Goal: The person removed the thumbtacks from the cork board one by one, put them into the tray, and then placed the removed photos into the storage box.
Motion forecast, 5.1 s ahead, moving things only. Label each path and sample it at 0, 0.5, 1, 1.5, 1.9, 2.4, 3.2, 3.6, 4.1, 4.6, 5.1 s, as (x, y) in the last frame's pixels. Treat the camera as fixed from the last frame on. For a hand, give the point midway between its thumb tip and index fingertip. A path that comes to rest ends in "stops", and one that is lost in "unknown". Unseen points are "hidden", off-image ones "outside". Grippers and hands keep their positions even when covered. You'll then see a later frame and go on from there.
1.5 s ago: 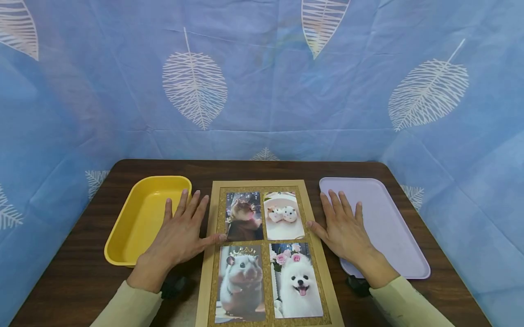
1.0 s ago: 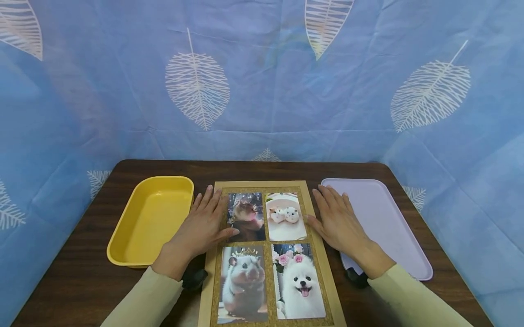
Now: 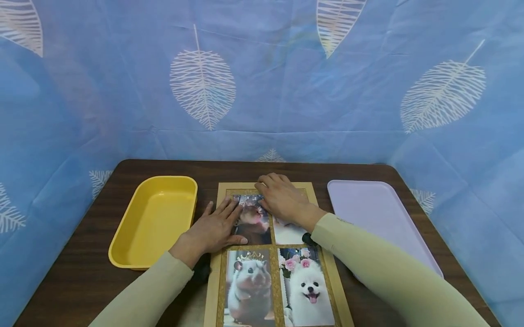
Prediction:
right hand: (264, 194) (254, 192) (253, 196) (253, 194) (254, 194) (254, 193) (256, 196) stops

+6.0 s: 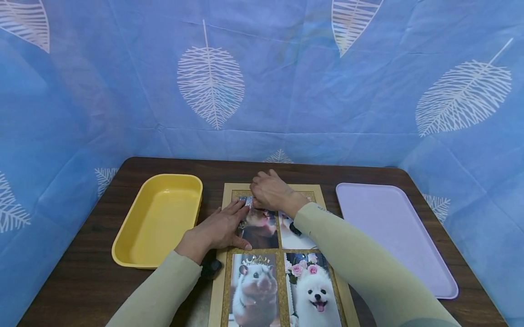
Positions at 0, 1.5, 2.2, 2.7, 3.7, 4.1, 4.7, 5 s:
right hand: (261, 199) (260, 198) (260, 199) (263, 195) (361, 202) (374, 217) stops

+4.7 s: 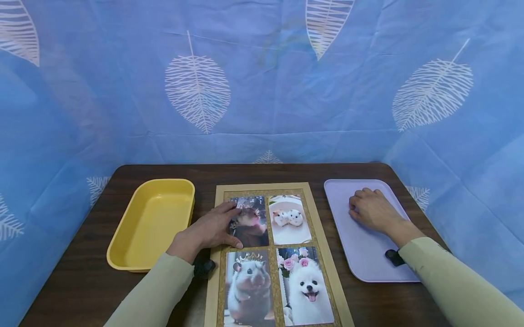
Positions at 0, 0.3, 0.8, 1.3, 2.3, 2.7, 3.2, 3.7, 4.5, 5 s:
right hand: (359, 211) (358, 211) (356, 207) (354, 206) (318, 191) (289, 186) (270, 199) (264, 222) (266, 232) (266, 232)

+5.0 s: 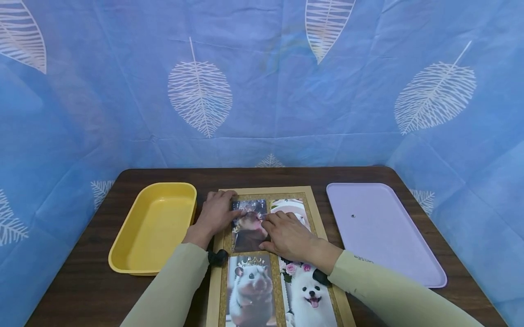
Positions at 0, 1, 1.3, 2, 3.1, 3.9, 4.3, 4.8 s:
brown hamster photo: (251, 224) (251, 224) (251, 225) (250, 223) (250, 222) (238, 214) (204, 206) (158, 209)
left hand: (247, 202) (250, 203) (252, 202) (250, 200) (249, 205) (233, 195) (200, 187) (156, 190)
right hand: (267, 235) (267, 235) (267, 235) (267, 236) (268, 234) (302, 233) (320, 244) (325, 250)

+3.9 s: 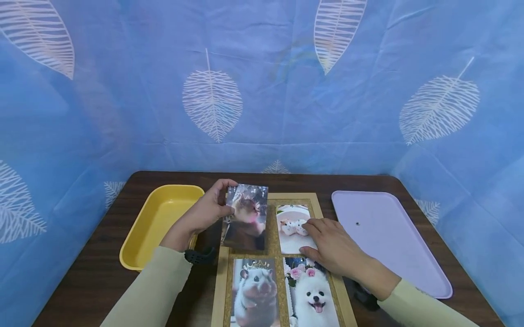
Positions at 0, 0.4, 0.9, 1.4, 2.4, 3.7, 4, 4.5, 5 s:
brown hamster photo: (246, 216) (214, 207) (169, 208) (168, 218) (173, 234) stops
left hand: (241, 198) (210, 188) (167, 191) (169, 200) (175, 218) (177, 220) (174, 217) (168, 199) (189, 184)
right hand: (308, 237) (325, 249) (330, 255) stops

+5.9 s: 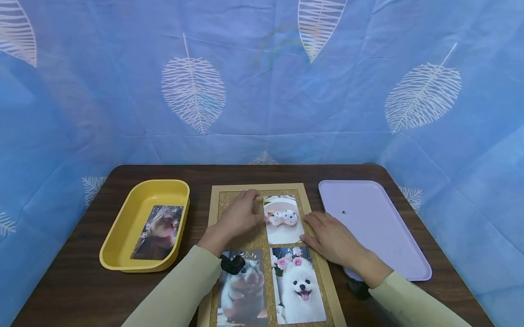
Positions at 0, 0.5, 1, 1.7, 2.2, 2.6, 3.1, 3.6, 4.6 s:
left hand: (269, 204) (282, 218) (283, 220) unknown
right hand: (309, 227) (305, 216) (291, 200) (286, 196) stops

